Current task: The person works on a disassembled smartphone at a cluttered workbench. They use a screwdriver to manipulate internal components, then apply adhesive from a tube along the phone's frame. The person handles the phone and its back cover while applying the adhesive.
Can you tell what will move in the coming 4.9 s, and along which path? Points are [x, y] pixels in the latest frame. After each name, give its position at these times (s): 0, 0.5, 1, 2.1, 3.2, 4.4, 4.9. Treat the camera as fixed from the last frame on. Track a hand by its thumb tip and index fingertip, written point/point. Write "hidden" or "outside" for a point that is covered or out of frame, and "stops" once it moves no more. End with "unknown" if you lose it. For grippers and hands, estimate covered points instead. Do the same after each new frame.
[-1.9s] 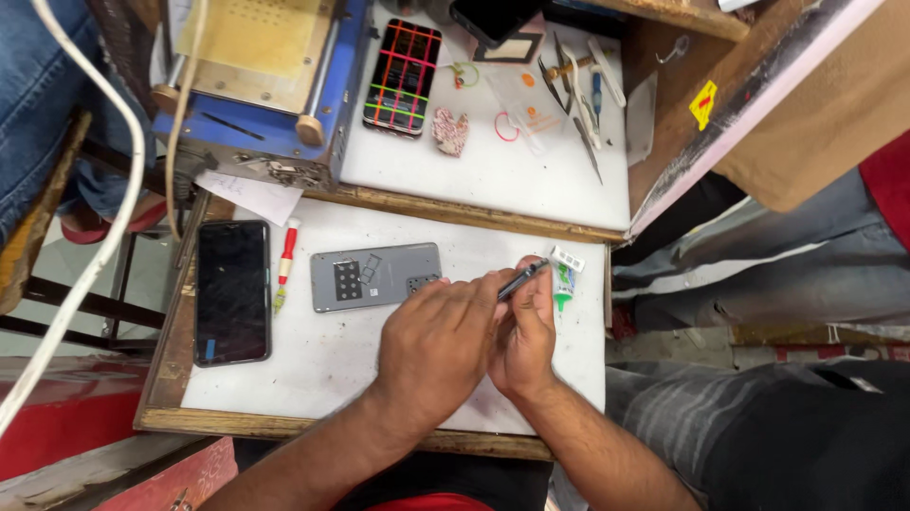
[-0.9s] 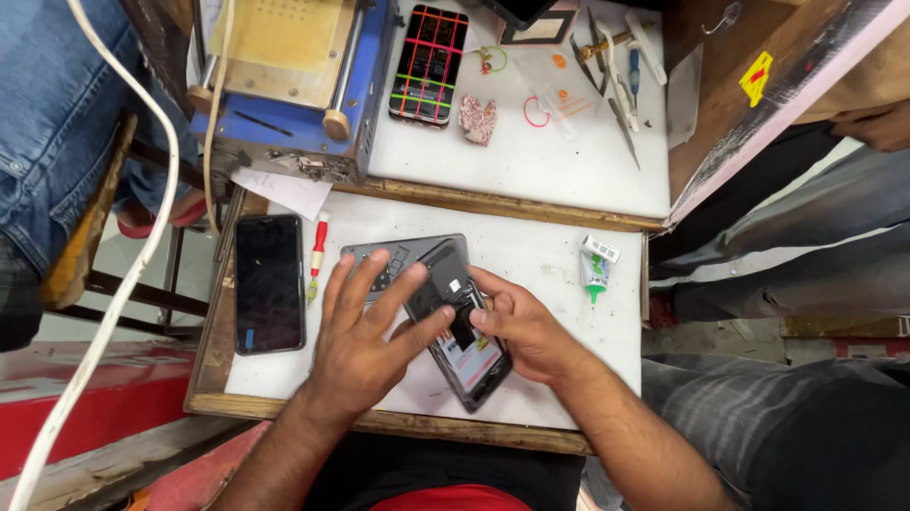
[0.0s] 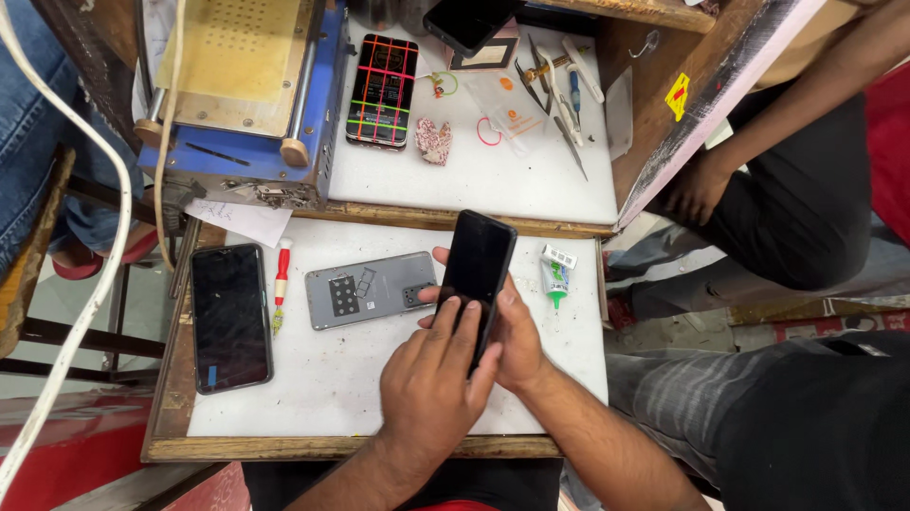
black smartphone with back cover removed: [472, 288] [514, 278] [514, 277] [499, 280] [497, 285] stops
red and white screwdriver: [282, 281] [282, 281] [279, 277] [256, 264] [109, 341] [41, 314] [156, 342]
left hand: [493, 348]/[469, 305] [395, 362]/[390, 338] [292, 294]/[277, 282] [276, 268]/[211, 224] [116, 367]/[101, 353] [83, 326]/[52, 329] [178, 340]/[161, 359]
right hand: [507, 286]/[458, 245] [556, 261]/[495, 221] [554, 259]/[499, 218] [534, 264]/[480, 227] [532, 271]/[476, 232] [528, 268]/[468, 236] [531, 269]/[469, 236]

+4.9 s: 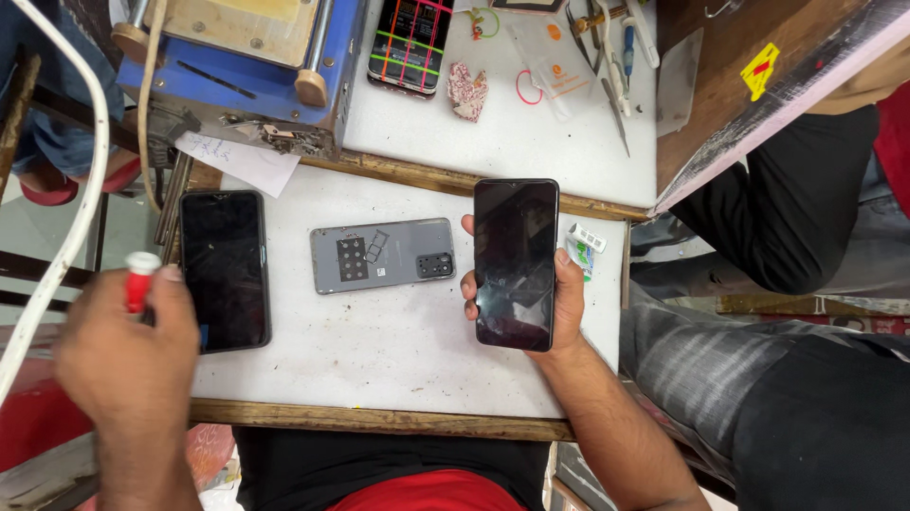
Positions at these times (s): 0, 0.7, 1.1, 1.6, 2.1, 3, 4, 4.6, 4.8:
black smartphone with back cover removed: [516, 264] [516, 266] [515, 259] [505, 285] [479, 320] [469, 315] [458, 321] stops
red and white screwdriver: [138, 291] [404, 357] [438, 350] [464, 380] [406, 335] [411, 232] [400, 246] [387, 253] [381, 253]
left hand: [163, 288]/[143, 306] [423, 352]/[406, 352] [472, 347]/[468, 330] [467, 370]/[460, 326] [431, 338]/[431, 325] [418, 236]/[394, 182] [427, 250]/[379, 204] [405, 258]/[371, 216] [402, 257]/[364, 215]
right hand: [562, 250]/[494, 205] [563, 253]/[493, 207] [570, 241]/[486, 205] [566, 249]/[536, 187] [564, 224]/[563, 189] [512, 257]/[504, 239] [447, 295]/[451, 271] [468, 272]/[463, 262] [461, 278]/[456, 264]

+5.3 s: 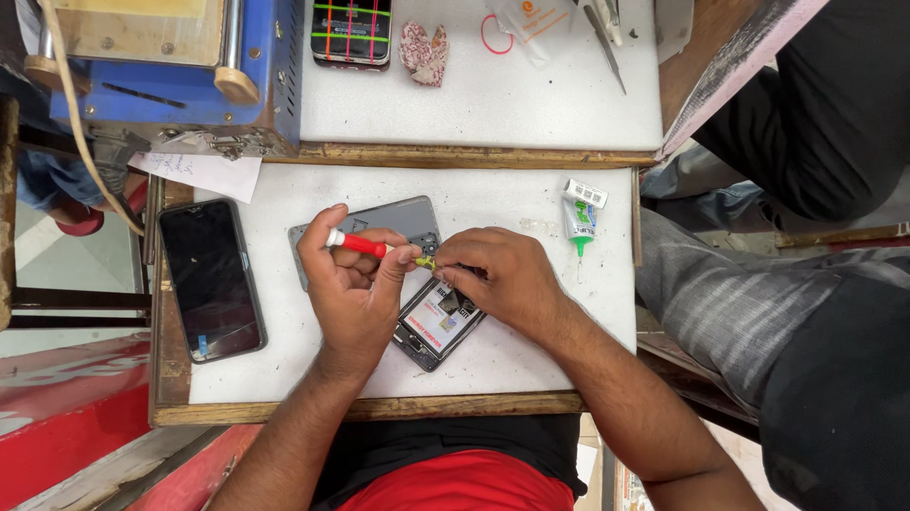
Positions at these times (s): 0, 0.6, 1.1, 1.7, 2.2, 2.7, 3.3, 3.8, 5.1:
black smartphone with back cover removed: [449, 307] [448, 311] [448, 311] [446, 310] [444, 305] [451, 305] [468, 298] [466, 303] [459, 297]
red and white screwdriver: [380, 251] [399, 271] [408, 282] [395, 278] [366, 259] [402, 278] [446, 255] hidden hidden
left hand: [405, 252]/[349, 211] [430, 269]/[382, 241] [441, 278]/[401, 262] [422, 272]/[371, 249] [390, 257]/[330, 219] [437, 274]/[391, 253] [469, 262]/[444, 228] [459, 264]/[492, 229] [460, 248]/[484, 211]
right hand: [436, 276]/[438, 262] [442, 274]/[444, 263] [439, 278]/[446, 267] [438, 275]/[439, 258] [434, 280]/[434, 266] [444, 274]/[446, 233] [509, 198]/[498, 191] [500, 261]/[489, 216] [514, 254]/[467, 198]

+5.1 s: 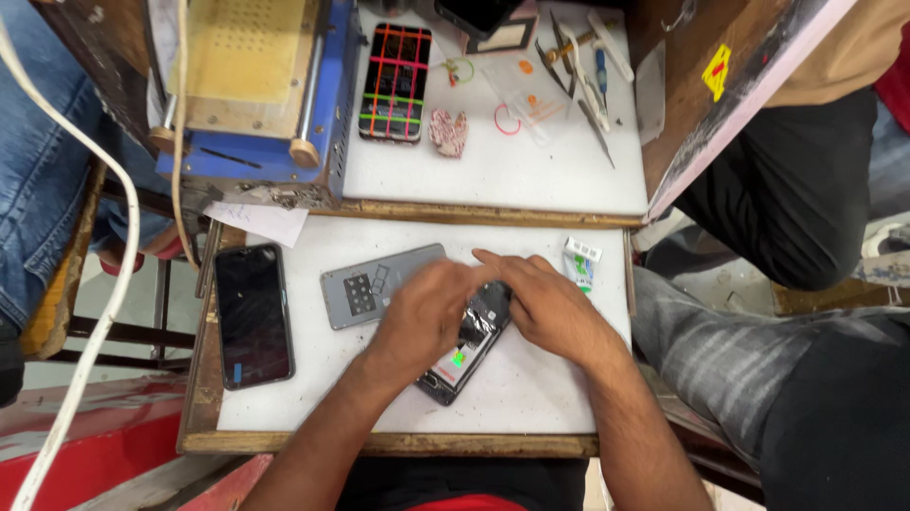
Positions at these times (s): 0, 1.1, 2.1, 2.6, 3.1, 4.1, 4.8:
red and white screwdriver: hidden hidden [345, 262] [439, 287] [435, 290] [445, 297] [457, 307]
left hand: [475, 295]/[497, 262] [474, 299]/[502, 270] [363, 266]/[320, 227] [460, 294]/[419, 248] [451, 294]/[414, 250] [463, 301]/[430, 262] [478, 329]/[508, 311]

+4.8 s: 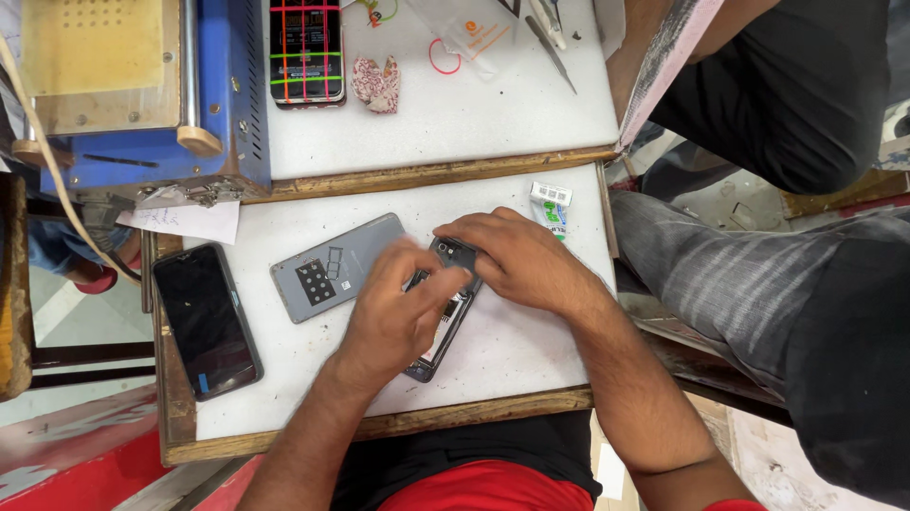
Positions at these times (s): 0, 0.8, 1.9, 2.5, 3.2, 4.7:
red and white screwdriver: [418, 278] hidden hidden hidden [247, 299] [330, 342]
left hand: [446, 296]/[472, 274] [461, 290]/[487, 269] [462, 280]/[482, 264] [450, 283]/[461, 254] [268, 294]/[206, 277] [348, 343]/[298, 315]

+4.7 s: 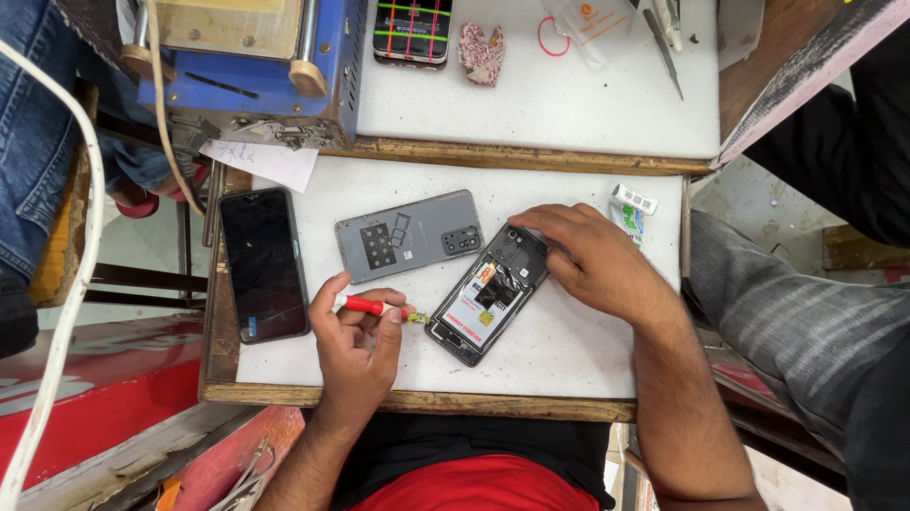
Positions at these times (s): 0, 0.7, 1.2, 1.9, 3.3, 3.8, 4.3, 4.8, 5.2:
red and white screwdriver: [378, 309] [379, 308] [378, 313] [378, 306] [375, 311] [377, 309] [377, 308] [432, 330] hidden
left hand: [394, 314]/[351, 277] [395, 313]/[351, 278] [396, 316]/[352, 284] [392, 311]/[349, 273] [392, 317]/[349, 280] [393, 314]/[349, 277] [394, 314]/[350, 280] [426, 354]/[455, 333] [429, 348]/[454, 321]

